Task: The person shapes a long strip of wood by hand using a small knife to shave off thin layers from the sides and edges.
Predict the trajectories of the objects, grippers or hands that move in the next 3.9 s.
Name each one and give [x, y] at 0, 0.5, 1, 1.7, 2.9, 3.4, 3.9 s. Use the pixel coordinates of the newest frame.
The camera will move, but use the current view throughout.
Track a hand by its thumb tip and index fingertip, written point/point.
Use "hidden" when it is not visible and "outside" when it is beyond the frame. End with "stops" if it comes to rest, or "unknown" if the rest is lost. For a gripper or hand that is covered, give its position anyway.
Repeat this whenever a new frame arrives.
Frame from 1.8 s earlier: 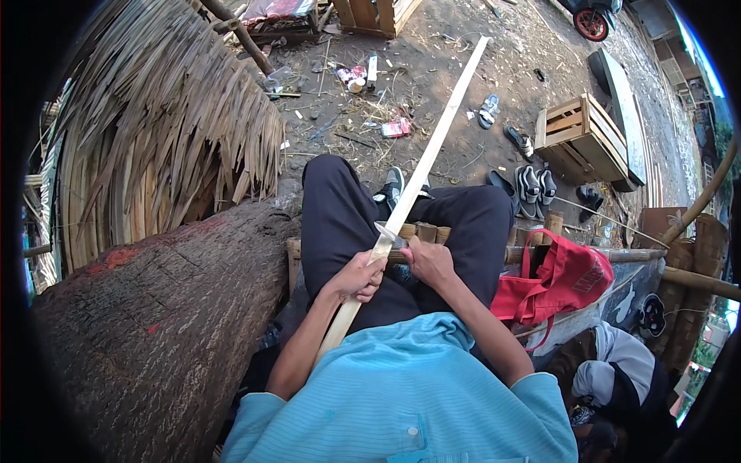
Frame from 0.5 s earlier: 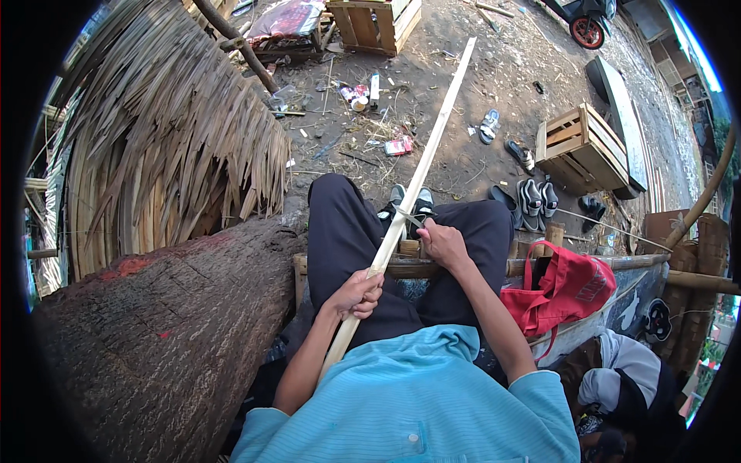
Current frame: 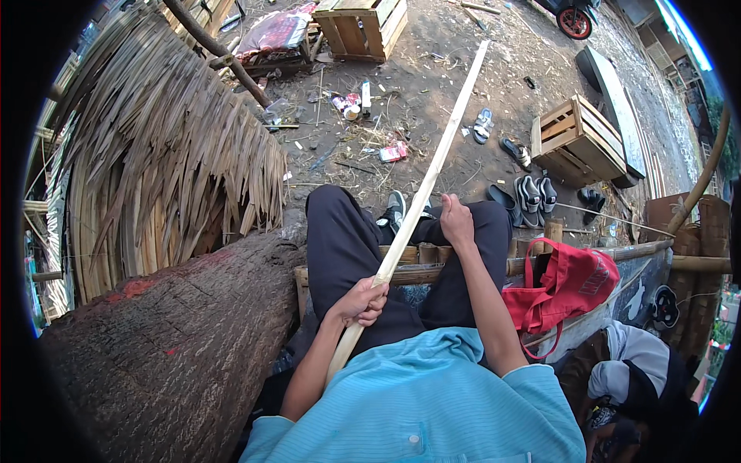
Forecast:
long pale wood strip: [423, 194] [422, 193] [419, 196] [447, 197] [409, 198] [413, 184] [399, 196]
small knife with pink handle: [441, 197] [409, 247] [447, 179] [438, 214] [398, 242] [455, 208] [394, 269]
left hand: [386, 280]/[383, 289] [390, 285]/[388, 287] [378, 295]/[373, 299] [384, 297]/[378, 301] [386, 283]/[389, 281] [384, 281]/[382, 290] [380, 270]/[381, 281]
right hand: [441, 194]/[447, 202] [416, 244]/[428, 245] [450, 180]/[460, 185] [442, 215]/[454, 218] [402, 247]/[415, 251] [453, 217]/[444, 230] [401, 270]/[409, 271]

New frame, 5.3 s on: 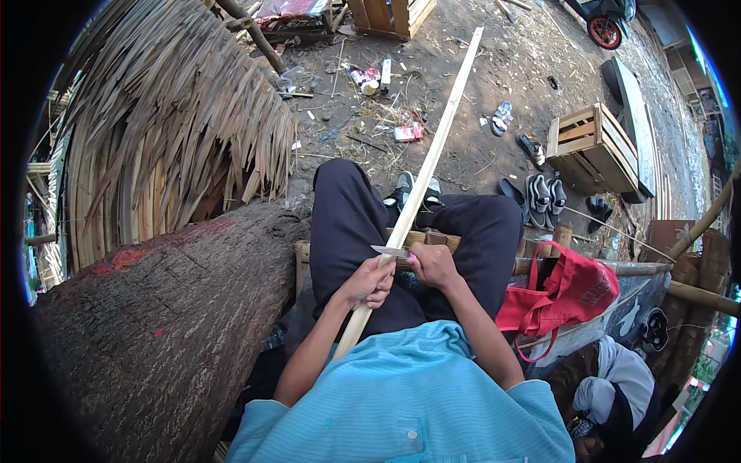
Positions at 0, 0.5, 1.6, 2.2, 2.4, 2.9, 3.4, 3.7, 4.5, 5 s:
long pale wood strip: [421, 185] [428, 180] [426, 180] [425, 174] [436, 171] [427, 182] [434, 173] [493, 211] [437, 164] [434, 166]
small knife with pink handle: [399, 253] [394, 254] [391, 264] [443, 186] [430, 205] [460, 156] [427, 187] [427, 195] [427, 219] [384, 243]
left hand: [393, 258]/[392, 269] [391, 258]/[388, 270] [389, 260]/[388, 271] [387, 260]/[385, 271] [387, 262]/[384, 273] [382, 261]/[382, 273] [373, 269]/[372, 282] [371, 326]/[365, 333] [383, 262]/[376, 268] [387, 251]/[386, 254]
right hand: [409, 250]/[418, 250] [398, 253]/[412, 251] [395, 261]/[409, 255] [445, 185]/[454, 194] [433, 207]/[443, 211] [463, 157]/[468, 169] [437, 185]/[446, 185] [533, 140]/[528, 149] [437, 225]/[442, 230] [390, 246]/[409, 241]

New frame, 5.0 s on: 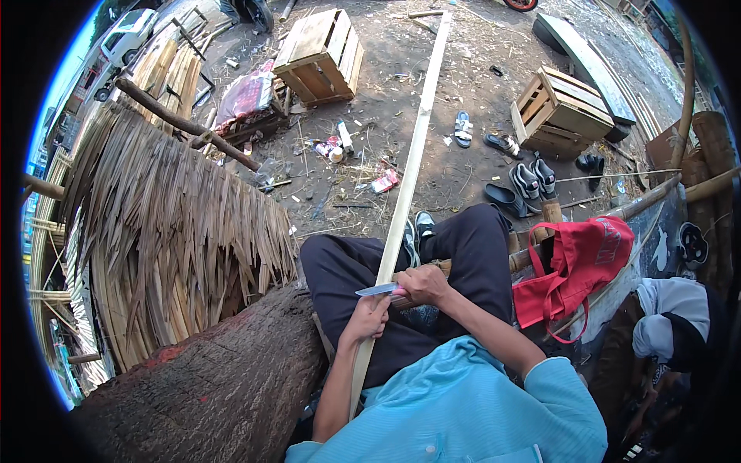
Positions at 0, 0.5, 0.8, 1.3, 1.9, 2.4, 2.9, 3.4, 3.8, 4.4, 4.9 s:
long pale wood strip: [403, 206] [413, 207] [394, 215] [384, 224] [401, 224] [399, 222] [407, 242] [405, 235] [406, 241] [404, 241] [398, 240]
small knife with pink handle: [386, 289] [427, 219] [412, 238] [386, 271] [385, 279] [385, 286] [415, 251] [395, 288] [395, 292] [398, 285] [396, 297]
left hand: [390, 296]/[391, 299] [392, 310]/[389, 317] [390, 296]/[389, 304] [385, 296]/[384, 305] [395, 302]/[393, 309] [398, 299]/[399, 302] [400, 310]/[392, 310] [400, 304]/[399, 306] stops
right hand: [392, 290]/[408, 280] [428, 216]/[436, 224] [442, 220]/[442, 227] [395, 262]/[408, 260] [437, 212]/[435, 221] [395, 287]/[405, 280] [413, 254]/[429, 258] [404, 286]/[415, 279] [401, 292]/[415, 285] [405, 283]/[418, 279] [402, 295]/[417, 289]

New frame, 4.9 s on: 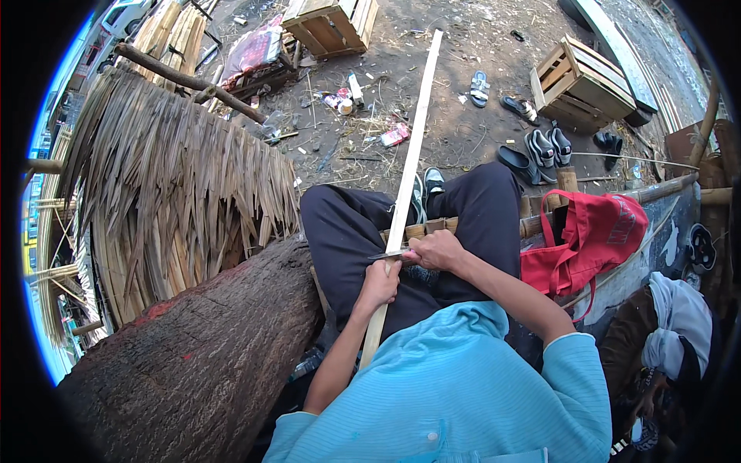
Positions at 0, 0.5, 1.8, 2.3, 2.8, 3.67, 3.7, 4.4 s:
long pale wood strip: [404, 194] [407, 193] [408, 202] [405, 195] [410, 195] [416, 182] [416, 182] [433, 180]
small knife with pink handle: [398, 255] [395, 252] [408, 208] [398, 230] [418, 186] [420, 192] [413, 199] [441, 183]
right hand: [405, 253]/[421, 248] [404, 252]/[418, 246] [412, 212]/[429, 215] [407, 224]/[421, 222] [417, 184]/[433, 191] [423, 189]/[438, 190] [421, 197]/[436, 195] [446, 176]/[462, 177]

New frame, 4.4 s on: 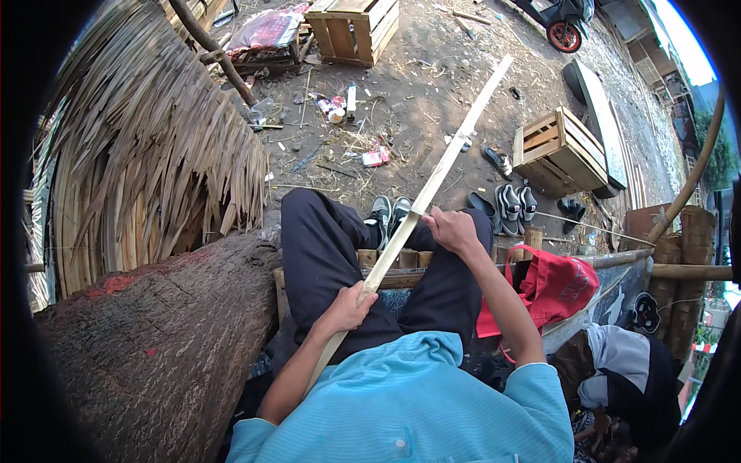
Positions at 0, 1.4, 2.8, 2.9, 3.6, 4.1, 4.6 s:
long pale wood strip: [417, 212] [446, 218] [385, 196] [387, 198] [388, 231] [394, 223] [387, 223]
small knife with pink handle: [421, 215] [500, 169] [410, 223] [409, 225] [366, 262] [375, 252] [362, 267]
left hand: [376, 292]/[366, 296] [367, 320]/[358, 317] [367, 273]/[356, 276] [369, 271]/[359, 273] [371, 272]/[363, 274] [369, 277]/[359, 276] [367, 271]/[361, 274]
right hand: [428, 211]/[442, 215] [503, 168]/[503, 182] [413, 220]/[421, 230] [408, 228]/[416, 235] [374, 265]/[391, 269] [384, 253]/[397, 257] [367, 270]/[383, 270]

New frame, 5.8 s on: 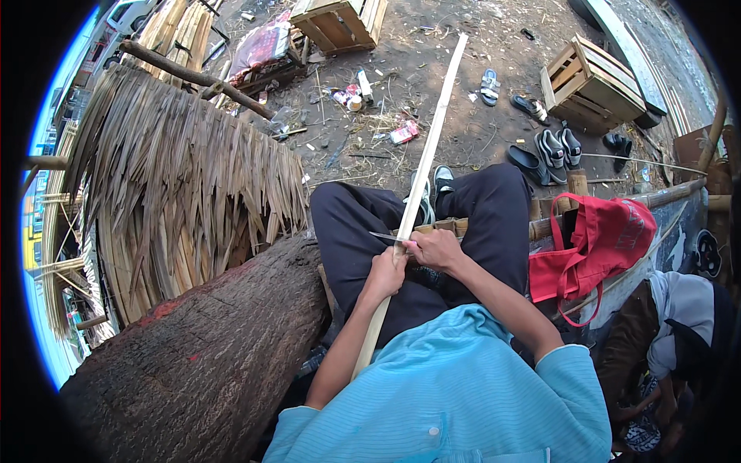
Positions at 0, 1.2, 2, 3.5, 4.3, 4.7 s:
long pale wood strip: [415, 199] [420, 194] [429, 191] [415, 170] [424, 177] [424, 178]
small knife with pink handle: [397, 240] [407, 239] [418, 235] [408, 216] [404, 225] [400, 234]
right hand: [403, 242]/[417, 242] [413, 240]/[428, 236] [424, 231]/[435, 230] [417, 216]/[436, 216] [413, 216]/[435, 215] [414, 228]/[432, 226]

